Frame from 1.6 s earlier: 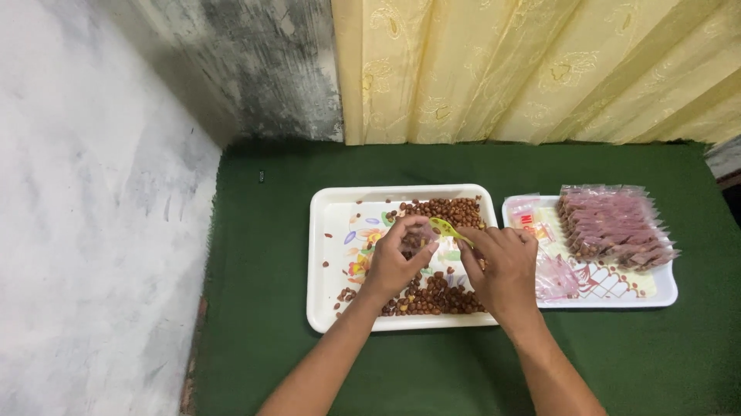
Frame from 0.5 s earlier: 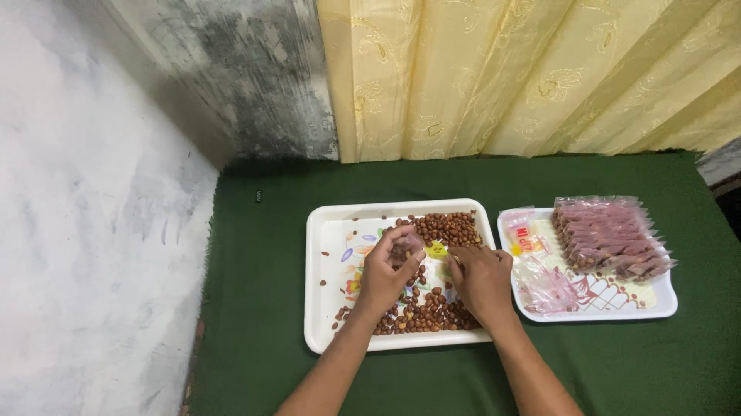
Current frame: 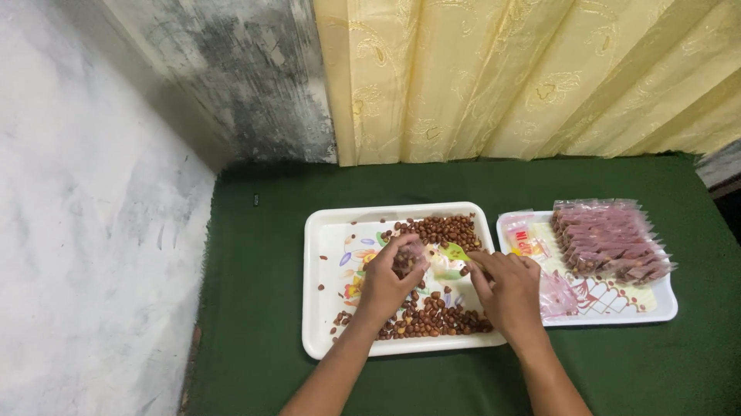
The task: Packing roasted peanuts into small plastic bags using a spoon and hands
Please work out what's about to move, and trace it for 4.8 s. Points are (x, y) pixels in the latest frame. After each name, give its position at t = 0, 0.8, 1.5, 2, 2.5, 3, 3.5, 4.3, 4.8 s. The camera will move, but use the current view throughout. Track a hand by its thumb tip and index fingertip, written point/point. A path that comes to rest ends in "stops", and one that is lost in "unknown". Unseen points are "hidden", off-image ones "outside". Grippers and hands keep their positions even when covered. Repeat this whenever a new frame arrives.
yellow-green plastic spoon: (463, 257) (446, 251) (446, 245) (460, 263) (450, 275) (439, 255) (451, 254) (450, 275) (447, 278)
small clear pinkish plastic bag: (409, 258) (409, 260) (408, 256) (401, 253) (393, 251) (400, 254) (411, 258) stops
left hand: (429, 268)/(419, 237) (426, 273)/(421, 242) (424, 268)/(420, 241) (410, 252)/(409, 234) (398, 242)/(400, 231) (416, 263)/(407, 231) (423, 271)/(419, 239) (422, 266)/(413, 234) (423, 257)/(422, 236)
right hand: (470, 267)/(466, 258) (457, 264)/(454, 247) (454, 261)/(454, 243) (467, 277)/(467, 263) (454, 285)/(455, 276) (445, 266)/(446, 254) (458, 268)/(459, 252) (456, 289)/(455, 274) (451, 291)/(453, 278)

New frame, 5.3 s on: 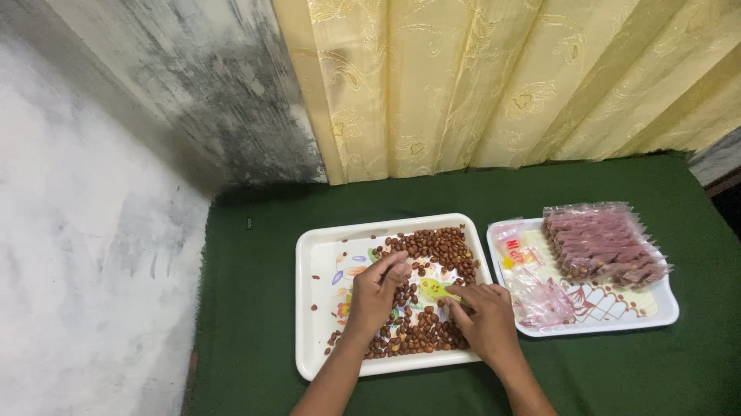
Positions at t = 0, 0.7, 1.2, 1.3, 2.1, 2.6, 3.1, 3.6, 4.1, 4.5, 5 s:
small clear pinkish plastic bag: (396, 274) (397, 275) (397, 276) (393, 274) (392, 274) (391, 272) (387, 269) (390, 272) (387, 272) (388, 271) (382, 266)
left hand: (403, 267)/(404, 253) (394, 265)/(407, 257) (388, 264)/(404, 257) (386, 262)/(402, 255) (406, 273)/(396, 252) (408, 275)/(399, 252) (403, 272)/(394, 249) (400, 270)/(398, 252) (392, 267)/(395, 253) (383, 263)/(394, 252) (398, 267)/(387, 247)
right hand: (448, 306)/(448, 292) (447, 306)/(448, 295) (450, 304)/(449, 293) (452, 298)/(451, 290) (444, 286)/(443, 278) (446, 286)/(443, 281) (443, 286)/(443, 280) (445, 283)/(444, 280) (442, 287)/(441, 281) (443, 286)/(443, 280) (448, 296)/(448, 291)

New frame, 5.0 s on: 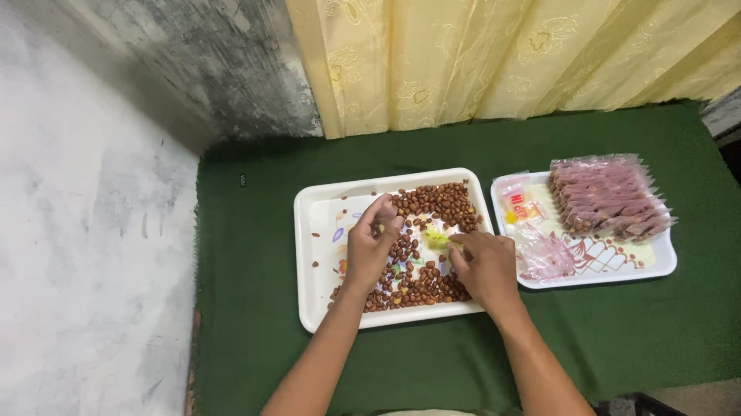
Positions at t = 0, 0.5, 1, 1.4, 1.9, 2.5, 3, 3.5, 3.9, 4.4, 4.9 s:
yellow-green plastic spoon: (445, 240) (440, 227) (458, 221) (438, 224) (434, 220) (447, 224) (440, 232) stops
small clear pinkish plastic bag: (383, 217) (388, 218) (401, 224) (402, 231) (402, 230) (390, 223) (388, 223) (380, 219) (380, 220) (380, 215) (386, 220)
left hand: (400, 217)/(388, 198) (406, 220)/(391, 197) (418, 230)/(408, 203) (422, 234)/(412, 204) (424, 236)/(414, 212) (403, 221)/(399, 203) (399, 217)/(400, 211) (393, 212)/(393, 209) (389, 208)/(390, 208) (387, 207)/(386, 193) (392, 213)/(395, 195)
right hand: (450, 248)/(450, 242) (446, 232)/(444, 228) (463, 232)/(459, 221) (446, 235)/(438, 225) (441, 230)/(434, 222) (453, 235)/(449, 224) (446, 239)/(444, 230) stops

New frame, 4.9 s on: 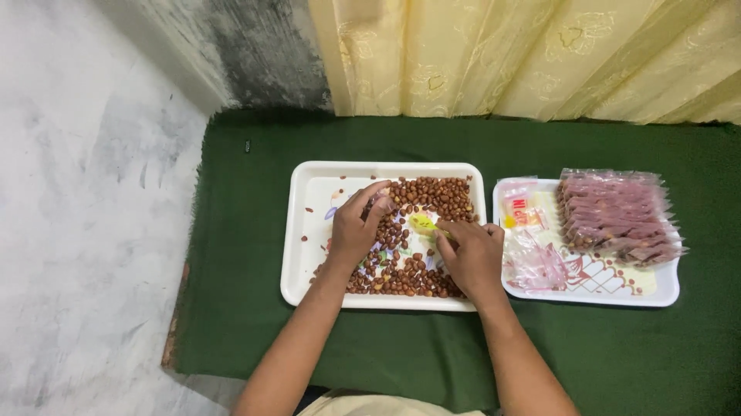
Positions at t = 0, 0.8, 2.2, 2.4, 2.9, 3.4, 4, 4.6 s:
yellow-green plastic spoon: (432, 228) (435, 228) (433, 227) (433, 228) (434, 220) (434, 217) (434, 210) (429, 215)
small clear pinkish plastic bag: (377, 206) (376, 204) (394, 217) stops
left hand: (384, 199)/(390, 182) (381, 195)/(383, 179) (409, 224)/(403, 188) (408, 223)/(402, 189) (409, 224)/(404, 190) (411, 227)/(405, 192) (409, 226)/(404, 192) (414, 231)/(403, 193)
right hand: (438, 234)/(436, 227) (440, 235)/(441, 228) (437, 235)/(439, 227) (438, 235)/(440, 228) (439, 228)/(439, 221) (440, 225)/(438, 216) (440, 221)/(440, 211) (434, 221)/(434, 211)

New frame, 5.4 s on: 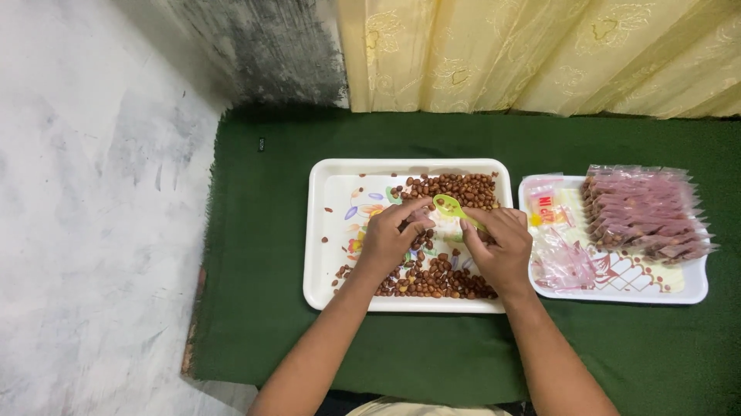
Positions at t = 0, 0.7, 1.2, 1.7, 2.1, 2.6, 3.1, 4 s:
yellow-green plastic spoon: (457, 211) (451, 219) (473, 204) (477, 231) (474, 234) (477, 224) (477, 218) (458, 220)
small clear pinkish plastic bag: (416, 217) (417, 216) (406, 208) (409, 203) (413, 202) (412, 207) (415, 213) (422, 220)
left hand: (432, 222)/(431, 198) (432, 218)/(429, 195) (411, 199)/(416, 185) (418, 214)/(409, 175) (420, 201)/(414, 173) (430, 215)/(422, 183) (434, 223)/(426, 186) (439, 231)/(438, 196)
right hand: (464, 219)/(464, 208) (457, 224)/(454, 215) (482, 214)/(478, 200) (484, 243)/(483, 233) (477, 245)/(477, 235) (482, 234)/(483, 229) (481, 226)/(484, 220) (462, 229)/(461, 221)

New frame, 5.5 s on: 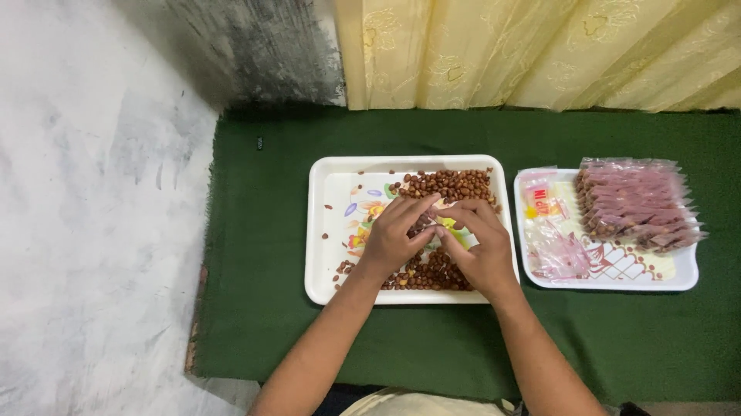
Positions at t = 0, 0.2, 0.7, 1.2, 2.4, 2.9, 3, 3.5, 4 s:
small clear pinkish plastic bag: (424, 221) (427, 221) (426, 218) (427, 220) (526, 243) (647, 232) (639, 232) stops
left hand: (436, 222)/(439, 191) (442, 226)/(444, 197) (440, 227)/(437, 191) (440, 233)/(439, 195) (451, 229)/(448, 193) (449, 227)/(455, 204) (449, 227)/(456, 204) (450, 228)/(456, 211) (447, 227)/(454, 214)
right hand: (438, 230)/(437, 212) (437, 229)/(435, 217) (440, 222)/(443, 215) (438, 224)/(439, 217) (526, 242)/(522, 236) (651, 238)/(650, 229) (646, 243)/(646, 234) (643, 240)/(638, 232) (651, 234)/(648, 230)

